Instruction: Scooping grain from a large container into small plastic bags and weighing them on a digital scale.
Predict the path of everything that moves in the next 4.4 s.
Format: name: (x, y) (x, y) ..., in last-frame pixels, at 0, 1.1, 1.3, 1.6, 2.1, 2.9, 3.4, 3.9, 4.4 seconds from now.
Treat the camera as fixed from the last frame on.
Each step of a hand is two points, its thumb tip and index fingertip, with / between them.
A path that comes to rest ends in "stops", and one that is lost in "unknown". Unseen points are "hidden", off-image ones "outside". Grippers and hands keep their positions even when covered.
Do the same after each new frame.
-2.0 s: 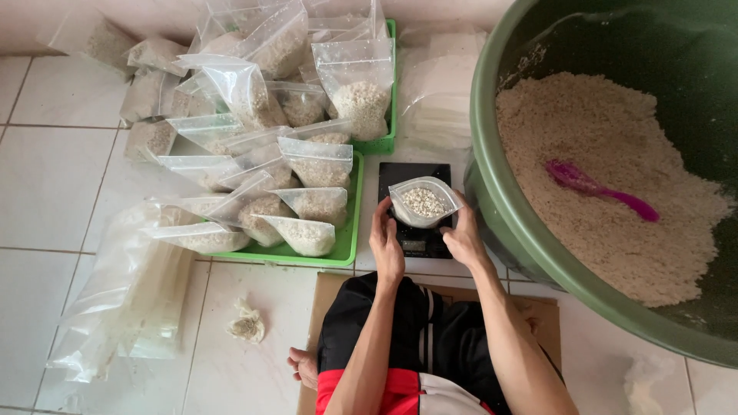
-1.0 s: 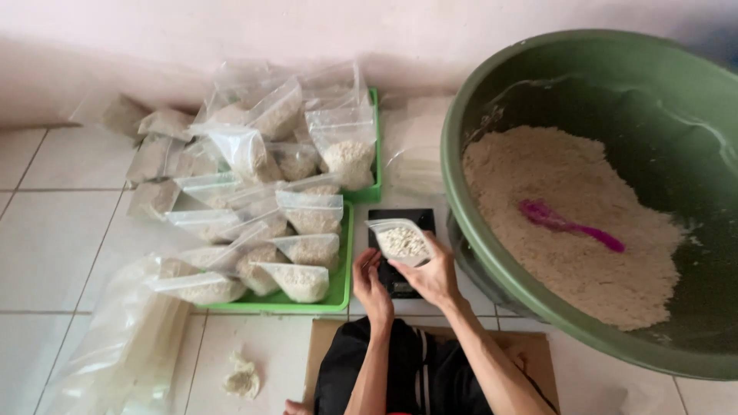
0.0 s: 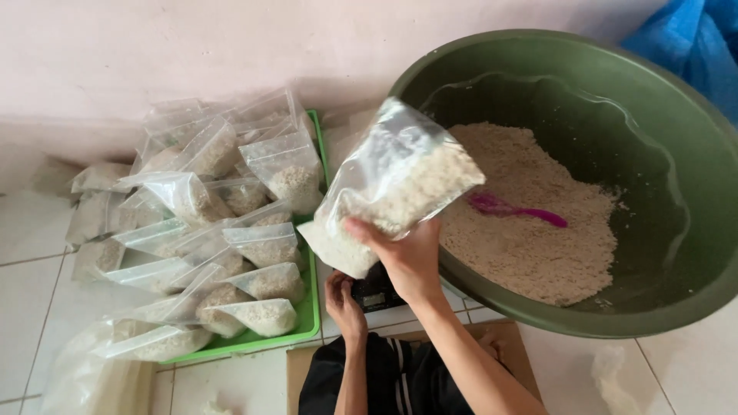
clear zip bag of grain: (390, 190) (360, 258) (360, 257) (360, 256) (360, 256) (355, 264) (361, 268) stops
left hand: (345, 285)/(345, 272) (346, 285)/(331, 261) (342, 285)/(329, 262) (339, 285)/(328, 264) (340, 285)/(328, 266) (342, 269)/(331, 260) (344, 272)/(341, 275) (349, 268)/(341, 272) (347, 258)/(339, 266)
right hand: (351, 230)/(381, 181) (349, 292)/(360, 245) (367, 290)/(369, 241) (383, 279)/(377, 240) (388, 278)/(380, 240) (374, 257)/(374, 245) (381, 249)/(378, 254) (383, 247)/(381, 257) (380, 249)/(374, 251)

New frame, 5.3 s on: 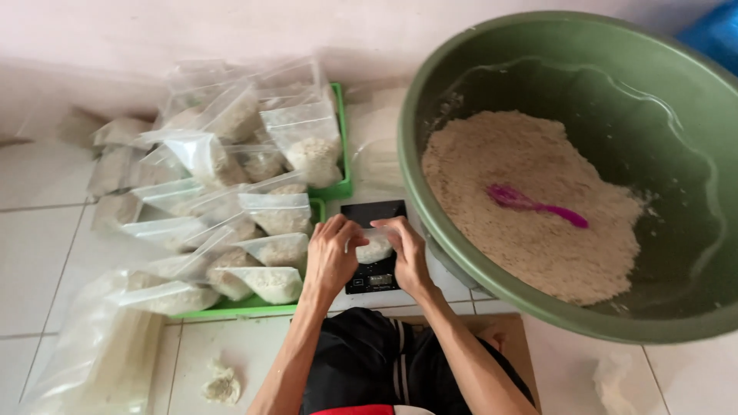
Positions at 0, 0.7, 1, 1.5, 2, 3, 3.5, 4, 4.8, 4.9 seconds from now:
clear zip bag of grain: (372, 247) (375, 249) (379, 249) (378, 248) (366, 253) (153, 357) (149, 355) (151, 356) (139, 349) (139, 349)
left hand: (370, 235)/(360, 241) (374, 232)/(370, 239) (379, 239)/(375, 238) (375, 239)/(370, 236) (355, 234)/(350, 235) (122, 353)/(136, 338) (135, 353)/(129, 339) (132, 380)/(125, 339) (372, 204)/(378, 190) (377, 194)/(384, 173)
right hand: (389, 229)/(372, 228) (381, 230)/(376, 230) (382, 236)/(378, 232) (392, 229)/(394, 242) (409, 241)/(405, 228) (389, 235)/(389, 241) (382, 239)/(381, 245) (385, 247)/(381, 247) (379, 291)/(377, 287) (383, 291)/(378, 288)

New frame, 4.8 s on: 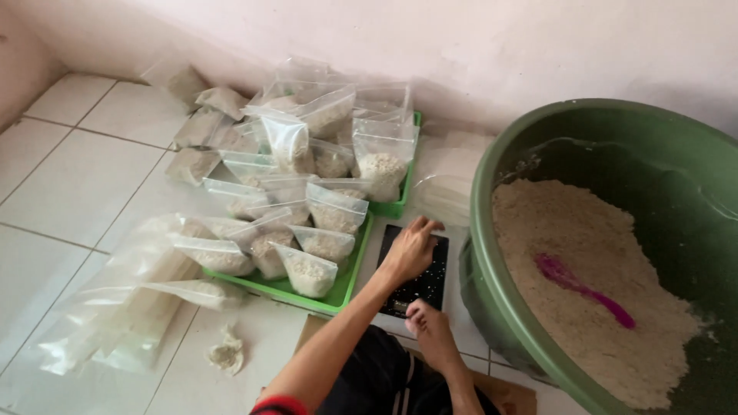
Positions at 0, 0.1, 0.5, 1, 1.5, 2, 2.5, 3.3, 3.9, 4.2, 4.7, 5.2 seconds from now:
clear plastic zip bag: hidden hidden hidden (431, 187) (432, 193) (417, 262) (399, 266) (399, 268) (562, 225) (617, 192) (635, 217) (630, 176)
left hand: (431, 239)/(440, 229) (433, 231)/(446, 214) (458, 224)/(463, 195) (447, 201)/(440, 204) (432, 216)/(427, 200) (387, 286)/(384, 266) (434, 301)/(371, 239) (429, 300)/(376, 231) (593, 266)/(632, 194) (626, 246)/(717, 181) (607, 239)/(705, 191) (592, 207)/(642, 131)
right hand: (409, 323)/(408, 319) (412, 325)/(408, 320) (420, 330)/(411, 323) (423, 326)/(414, 318) (425, 325)/(415, 318) (425, 307)/(453, 265) (421, 316)/(419, 280) (445, 330)/(449, 295) (657, 227)/(676, 192) (698, 212)/(687, 194) (709, 235)/(704, 224) (590, 317)/(587, 307)

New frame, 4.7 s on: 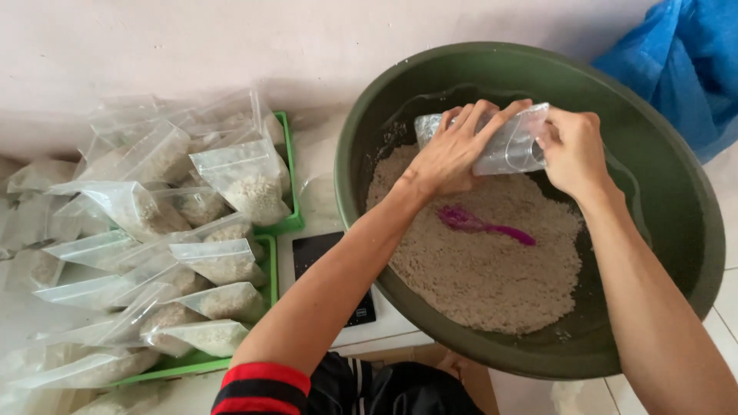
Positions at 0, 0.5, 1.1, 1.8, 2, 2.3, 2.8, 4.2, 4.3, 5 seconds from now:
clear plastic zip bag: (484, 142) (462, 108) (465, 112) (456, 113) (459, 133) (462, 158) (470, 157) (452, 130) (451, 134) (470, 169)
magenta plastic scoop: (482, 226) (475, 222) (451, 213) (489, 199) (543, 166) (568, 149) (526, 136) (495, 206) (516, 192) (527, 157)
left hand: (473, 169)/(522, 101) (447, 147)/(452, 63) (448, 152)/(459, 67) (445, 152)/(449, 70) (445, 174)/(458, 95) (438, 192)/(463, 121) (462, 193)/(457, 137) (447, 169)/(438, 113) (443, 172)/(435, 116) (446, 201)/(455, 151)
right hand: (542, 136)/(535, 128) (494, 235)/(490, 227) (448, 212)/(470, 213) (504, 193)/(516, 203) (565, 162)/(577, 181) (593, 149)/(600, 166) (535, 151)/(542, 154) (504, 206)/(503, 209) (531, 190)/(528, 197) (546, 157)/(559, 170)

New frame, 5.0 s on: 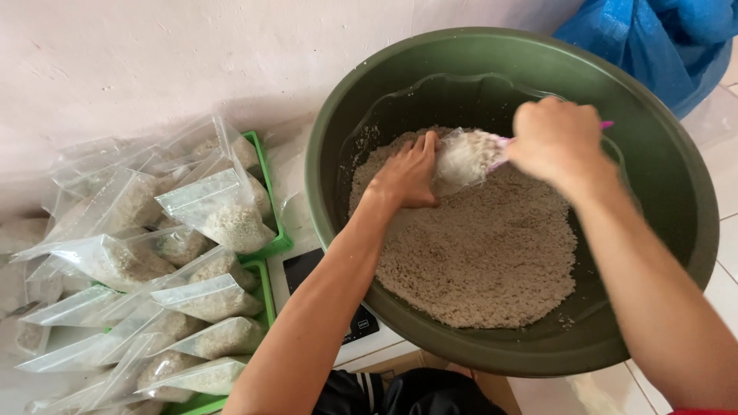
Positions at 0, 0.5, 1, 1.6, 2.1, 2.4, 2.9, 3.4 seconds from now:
clear plastic zip bag: (450, 164) (437, 141) (425, 114) (399, 93) (416, 119) (424, 128) (432, 155) (440, 158)
magenta plastic scoop: (503, 146) (493, 108) (506, 136) (419, 222) (462, 207) (521, 151) (528, 117) (492, 128)
left hand: (430, 200)/(431, 148) (445, 160)/(419, 120) (434, 130)/(394, 87) (409, 115)/(366, 67) (416, 143)/(392, 96) (425, 155)/(400, 108) (419, 183)/(408, 138) (422, 192)/(413, 146)
right hand: (523, 142)/(539, 154) (504, 118)/(515, 100) (514, 149)/(530, 153) (406, 230)/(426, 216) (473, 197)/(482, 202) (538, 145)/(565, 150) (543, 106)/(549, 118) (497, 130)/(501, 111)

